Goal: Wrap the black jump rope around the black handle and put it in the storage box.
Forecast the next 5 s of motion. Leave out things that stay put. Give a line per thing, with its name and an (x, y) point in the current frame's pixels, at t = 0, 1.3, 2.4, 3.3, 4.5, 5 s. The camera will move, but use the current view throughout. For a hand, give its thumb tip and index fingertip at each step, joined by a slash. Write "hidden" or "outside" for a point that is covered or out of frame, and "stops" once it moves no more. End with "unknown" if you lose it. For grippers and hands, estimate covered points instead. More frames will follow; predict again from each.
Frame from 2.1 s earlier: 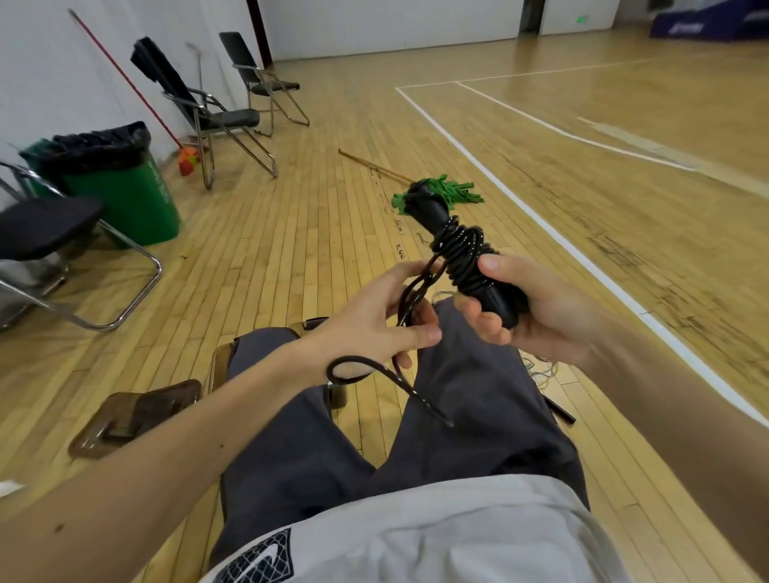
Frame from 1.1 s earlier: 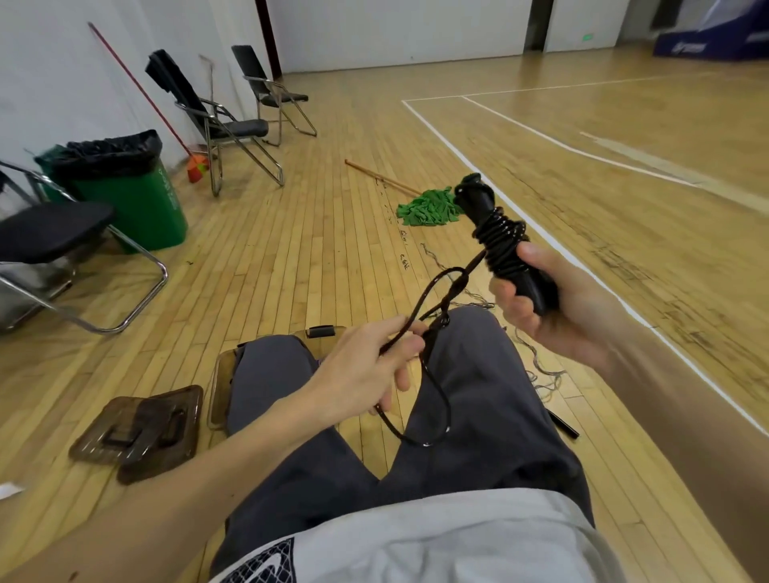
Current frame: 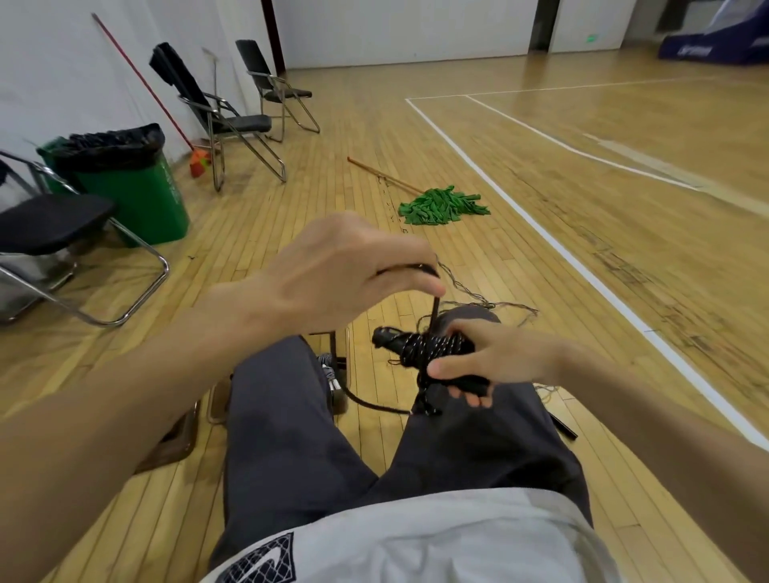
black jump rope with thick contoured handles: (429, 353) (442, 258) (338, 351) (324, 358) hidden (333, 357)
dark jump rope with slim black handles: hidden hidden (394, 284) (394, 284) (457, 360) (441, 312)
left hand: (443, 274)/(430, 272) (415, 285)/(412, 308) (341, 330)/(331, 359) (324, 350)/(309, 366) (464, 398)/(465, 389) (453, 349)/(456, 354)
right hand: (423, 368)/(430, 357) (449, 260)/(432, 279) (332, 365)/(343, 345) (317, 373)/(323, 367) (464, 400)/(466, 396) (447, 356)/(442, 363)

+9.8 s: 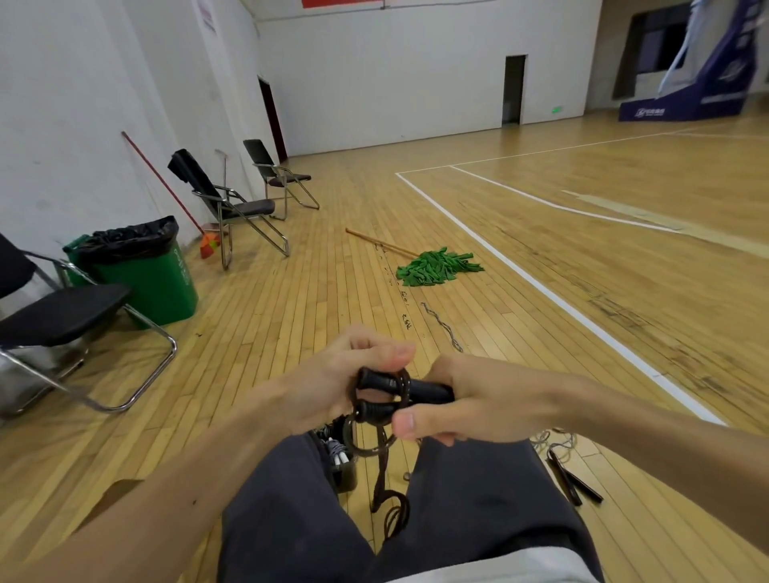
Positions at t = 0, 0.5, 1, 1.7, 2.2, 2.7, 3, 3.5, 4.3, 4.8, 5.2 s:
dark jump rope with slim black handles: (408, 396) (446, 297) (438, 350) (414, 387) (417, 330) (446, 334) (435, 359) (419, 402) (395, 365) (442, 316) (449, 327)
left hand: (419, 359)/(392, 395) (428, 359)/(440, 389) (410, 361)/(395, 371) (411, 329)/(409, 357) (409, 325)/(426, 360) (427, 365)/(404, 392) (419, 367)/(396, 364) (427, 371)/(414, 377) (411, 320)/(403, 352) (406, 307)/(420, 342) (423, 351)/(406, 375)
right hand: (384, 417)/(436, 437) (421, 295)/(454, 341) (410, 349)/(452, 384) (391, 414)/(439, 417) (395, 365)/(423, 372) (419, 344)/(437, 361) (407, 382)/(427, 381) (396, 432)/(433, 447) (374, 399)/(407, 416) (417, 329)/(424, 351) (423, 344)/(444, 356)

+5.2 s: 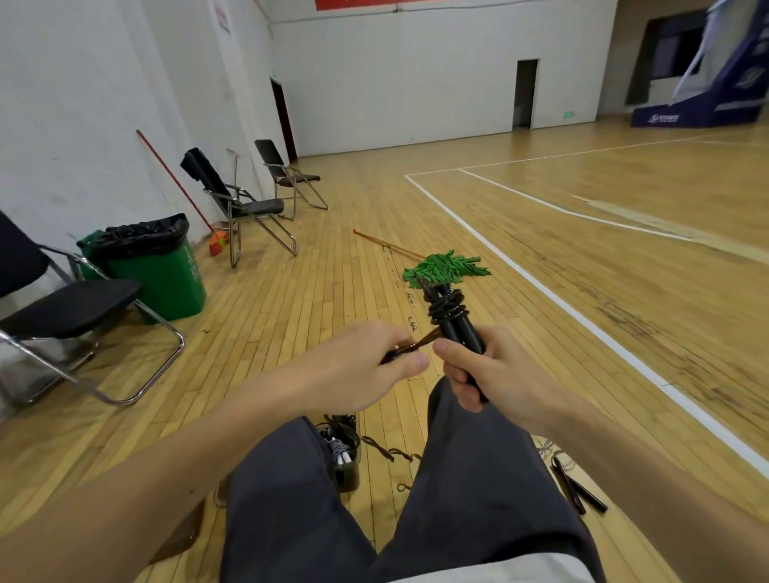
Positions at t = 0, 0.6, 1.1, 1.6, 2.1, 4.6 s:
dark jump rope with slim black handles: (458, 331) (427, 401) (422, 443) (398, 425) (407, 340) (408, 356)
left hand: (431, 353)/(414, 377) (423, 381)/(420, 374) (433, 414)/(431, 411) (420, 388)/(420, 399) (389, 332)/(402, 335) (392, 359)/(394, 386)
right hand: (431, 346)/(452, 359) (405, 425)/(434, 429) (408, 475)/(435, 484) (396, 463)/(436, 476) (395, 371)/(411, 388) (406, 401)/(403, 407)

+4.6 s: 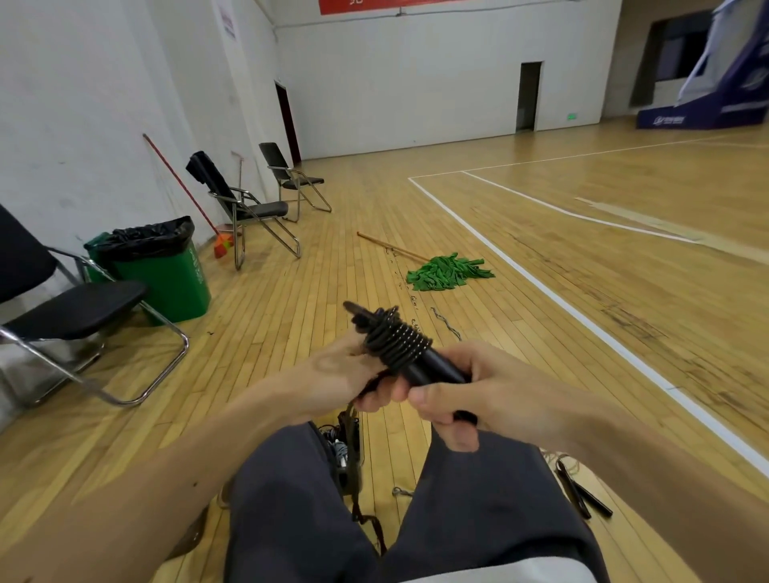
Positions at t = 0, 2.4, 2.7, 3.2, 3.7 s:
dark jump rope with slim black handles: (412, 358) (405, 386) (404, 356) (433, 319) (438, 321)
left hand: (396, 361)/(398, 388) (394, 351)/(415, 359) (402, 333)/(431, 344) (421, 344)/(432, 373) (420, 364)/(434, 378)
right hand: (410, 402)/(407, 409) (412, 440)/(403, 441) (410, 391)/(428, 410) (429, 345)/(425, 367) (435, 343)/(444, 360)

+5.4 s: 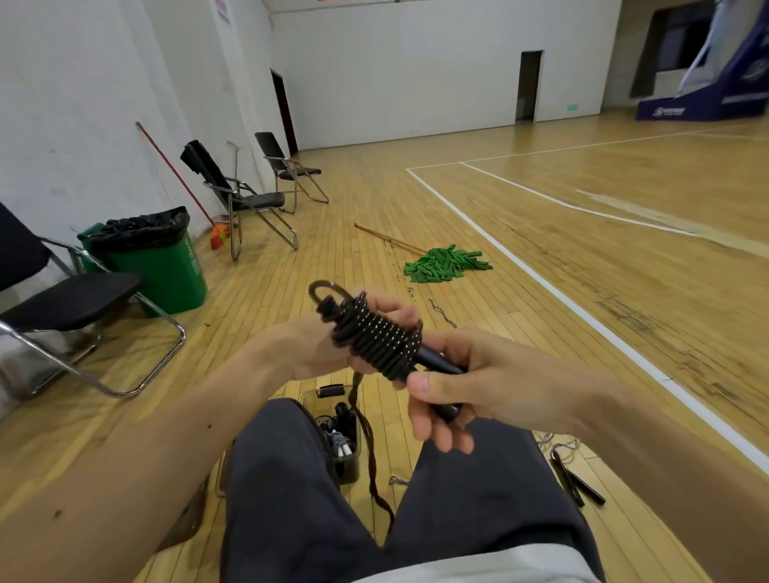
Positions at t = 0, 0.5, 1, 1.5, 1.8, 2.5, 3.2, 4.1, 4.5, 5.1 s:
dark jump rope with slim black handles: (394, 352) (402, 321) (418, 329) (422, 346) (402, 400) (390, 405) (404, 316) (411, 408) (394, 442) (393, 337)
right hand: (403, 385)/(398, 393) (402, 362)/(421, 374) (417, 361)/(427, 375) (416, 375)/(433, 386) (417, 432)/(448, 440) (418, 451)/(437, 461) (397, 357)/(416, 373) (412, 436)/(443, 442) (407, 476)/(446, 469) (392, 386)/(412, 397)

